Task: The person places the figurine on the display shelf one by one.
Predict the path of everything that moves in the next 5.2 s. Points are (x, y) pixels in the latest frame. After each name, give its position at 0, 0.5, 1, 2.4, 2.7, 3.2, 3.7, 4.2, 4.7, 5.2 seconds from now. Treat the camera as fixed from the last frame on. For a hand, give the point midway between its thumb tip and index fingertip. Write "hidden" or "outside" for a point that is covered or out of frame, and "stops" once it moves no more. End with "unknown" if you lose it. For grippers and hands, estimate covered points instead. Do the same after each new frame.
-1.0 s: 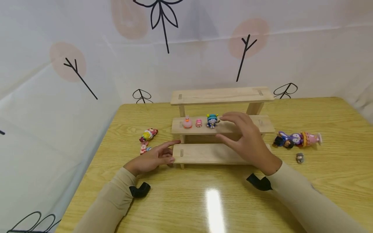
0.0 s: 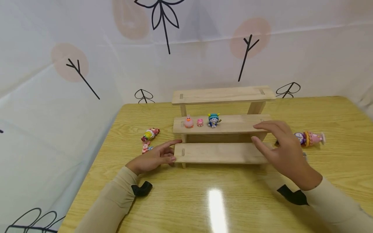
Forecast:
blue and black block person figurine: (284, 142) (284, 142) (284, 142) (284, 142) (284, 142) (281, 143) (280, 143) (282, 137) (287, 127) (288, 121)
right hand: (260, 134) (285, 122) (302, 114) (289, 134) (289, 136) (288, 140) (284, 143) (287, 138) (293, 128) (295, 120)

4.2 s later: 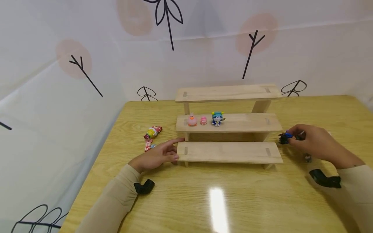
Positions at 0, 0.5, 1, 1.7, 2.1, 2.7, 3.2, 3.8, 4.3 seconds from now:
blue and black block person figurine: (288, 137) (294, 127) (295, 120) (276, 117) (256, 119) (239, 119) stops
right hand: (292, 138) (299, 127) (301, 119) (283, 116) (261, 119) (245, 117) (242, 114) (242, 115) (255, 114)

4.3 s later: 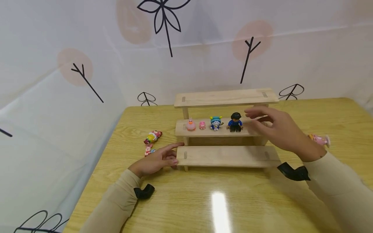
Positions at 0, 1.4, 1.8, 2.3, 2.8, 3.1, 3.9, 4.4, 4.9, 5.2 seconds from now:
purple rabbit sundae figurine: (313, 138) (313, 138) (313, 138) (313, 138) (310, 140) (311, 140) (306, 137) (307, 127) (310, 116) (309, 115)
right hand: (253, 118) (302, 122) (307, 129) (309, 135) (311, 138) (312, 141) (306, 136) (308, 127) (314, 111) (315, 108)

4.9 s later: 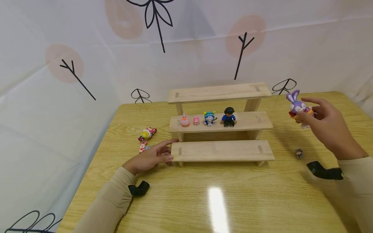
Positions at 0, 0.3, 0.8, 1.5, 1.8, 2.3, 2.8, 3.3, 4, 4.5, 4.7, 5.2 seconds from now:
purple rabbit sundae figurine: (300, 110) (299, 109) (291, 111) (264, 109) (255, 111) stops
right hand: (305, 105) (306, 102) (295, 107) (268, 109) (259, 109) (257, 110) (258, 111) (273, 110) (295, 126) (300, 143) (301, 146) (303, 152)

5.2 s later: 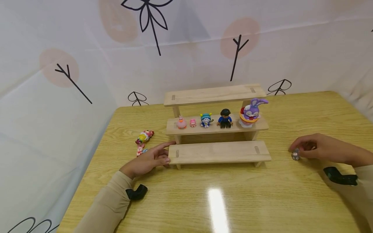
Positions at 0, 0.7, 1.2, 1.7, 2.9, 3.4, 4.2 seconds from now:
tiny gray animal figurine: (296, 154) (287, 155) (278, 155) (275, 155) (272, 148) (262, 147) (254, 146)
right hand: (299, 151) (294, 155) (284, 156) (279, 157) (276, 151) (268, 150) (260, 149)

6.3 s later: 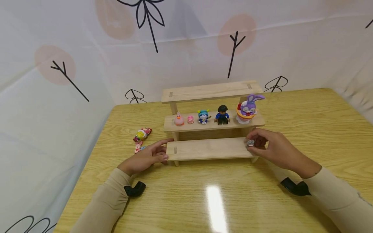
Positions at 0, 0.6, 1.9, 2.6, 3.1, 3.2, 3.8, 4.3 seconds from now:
pink and yellow bear figurine: (142, 134) (142, 134) (142, 134) (142, 134) (144, 132) (145, 132) (140, 124) (141, 123)
left hand: (176, 148) (176, 147) (175, 146) (145, 124) (150, 129) (150, 130) (147, 123) (146, 122)
right hand: (253, 146) (257, 144) (268, 149) stops

